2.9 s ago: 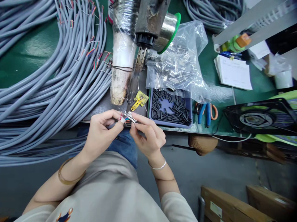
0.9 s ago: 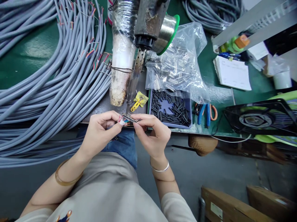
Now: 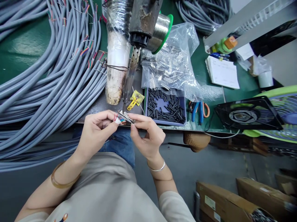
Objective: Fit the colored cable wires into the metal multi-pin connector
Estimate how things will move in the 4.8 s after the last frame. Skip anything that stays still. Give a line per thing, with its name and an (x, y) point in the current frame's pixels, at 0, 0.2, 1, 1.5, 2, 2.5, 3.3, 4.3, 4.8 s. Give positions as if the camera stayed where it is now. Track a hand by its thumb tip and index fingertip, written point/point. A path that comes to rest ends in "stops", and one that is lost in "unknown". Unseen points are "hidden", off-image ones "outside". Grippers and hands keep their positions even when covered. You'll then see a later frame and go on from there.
right hand: (131, 124)/(131, 128) (131, 123)/(132, 128) (131, 121)/(131, 126) (131, 121)/(132, 125) (129, 123)/(129, 128) (129, 120)/(129, 124) (131, 120)/(133, 125) (128, 118)/(129, 121) (130, 122)/(130, 126)

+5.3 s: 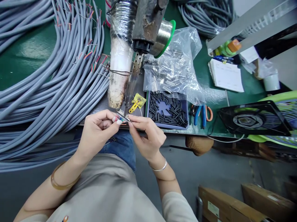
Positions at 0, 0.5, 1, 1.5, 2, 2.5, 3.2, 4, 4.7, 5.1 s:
metal multi-pin connector: (123, 116) (124, 114) (125, 117) (125, 121) (123, 126) (122, 129) (119, 126) (124, 125) (123, 117) (124, 114)
gray cable with colored wires: (119, 120) (118, 119) (119, 120) (119, 126) (117, 132) (118, 136) (117, 133) (120, 132) (119, 120) (119, 117)
thin silver solder wire: hidden hidden hidden hidden (140, 91) hidden hidden (139, 109) (136, 91) (137, 98)
left hand: (123, 123)/(118, 125) (123, 119)/(118, 123) (122, 121)/(119, 125) (124, 128)/(118, 131) (124, 135)/(117, 135) (125, 139)/(116, 140) (124, 136)/(116, 135) (129, 135)/(119, 134) (125, 122)/(119, 124) (124, 119)/(117, 120)
right hand: (130, 124)/(129, 127) (127, 122)/(128, 123) (129, 126)/(129, 128) (131, 133)/(128, 132) (146, 132)/(144, 126) (127, 133)/(125, 129) (138, 133)/(136, 127) (138, 134)/(137, 137) (131, 126)/(130, 132) (131, 124)/(131, 130)

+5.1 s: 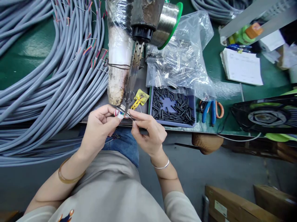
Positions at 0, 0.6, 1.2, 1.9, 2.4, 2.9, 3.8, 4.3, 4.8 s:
metal multi-pin connector: (124, 112) (124, 113) (123, 112) (124, 113) (123, 111) (122, 112) (128, 126) (125, 124) (123, 119)
gray cable with colored wires: (120, 115) (119, 116) (120, 113) (119, 115) (118, 113) (118, 115) (114, 130) (116, 128) (116, 127)
thin silver solder wire: (139, 94) (140, 106) (139, 106) (139, 105) (139, 106) (138, 105) (140, 98) (150, 111) (141, 96)
left hand: (124, 116)/(117, 118) (123, 115)/(117, 120) (124, 114)/(117, 117) (125, 116)/(117, 119) (124, 113)/(118, 117) (123, 115)/(117, 119) (117, 129)/(116, 127) (122, 131)/(117, 129) (120, 130)/(119, 130)
right hand: (133, 122)/(133, 128) (131, 124)/(129, 131) (131, 122)/(128, 126) (131, 124)/(128, 128) (129, 121)/(126, 123) (128, 123)/(125, 127) (126, 141)/(125, 150) (162, 139)/(167, 139) (129, 128)/(127, 131)

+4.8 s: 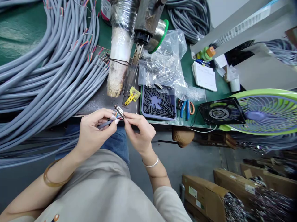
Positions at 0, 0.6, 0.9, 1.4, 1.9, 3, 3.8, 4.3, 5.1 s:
metal multi-pin connector: (120, 112) (121, 105) (122, 104) (122, 105) (123, 109) (123, 104) (123, 108) (124, 105) (125, 118)
gray cable with colored wires: (113, 120) (114, 110) (115, 109) (115, 109) (115, 113) (116, 108) (115, 112) (115, 109) (119, 122)
thin silver solder wire: (136, 91) (136, 86) (136, 86) (135, 87) hidden (135, 86) (135, 88) (135, 86) (150, 101)
left hand: (117, 122)/(116, 122) (119, 112)/(118, 113) (119, 110)/(117, 112) (117, 111)/(116, 111) (120, 115)/(117, 115) (119, 111)/(118, 111) (119, 114)/(118, 115) (118, 111)/(117, 111) (118, 126)/(121, 128)
right hand: (125, 120)/(124, 123) (126, 114)/(125, 120) (125, 113)/(125, 118) (124, 114)/(124, 117) unknown

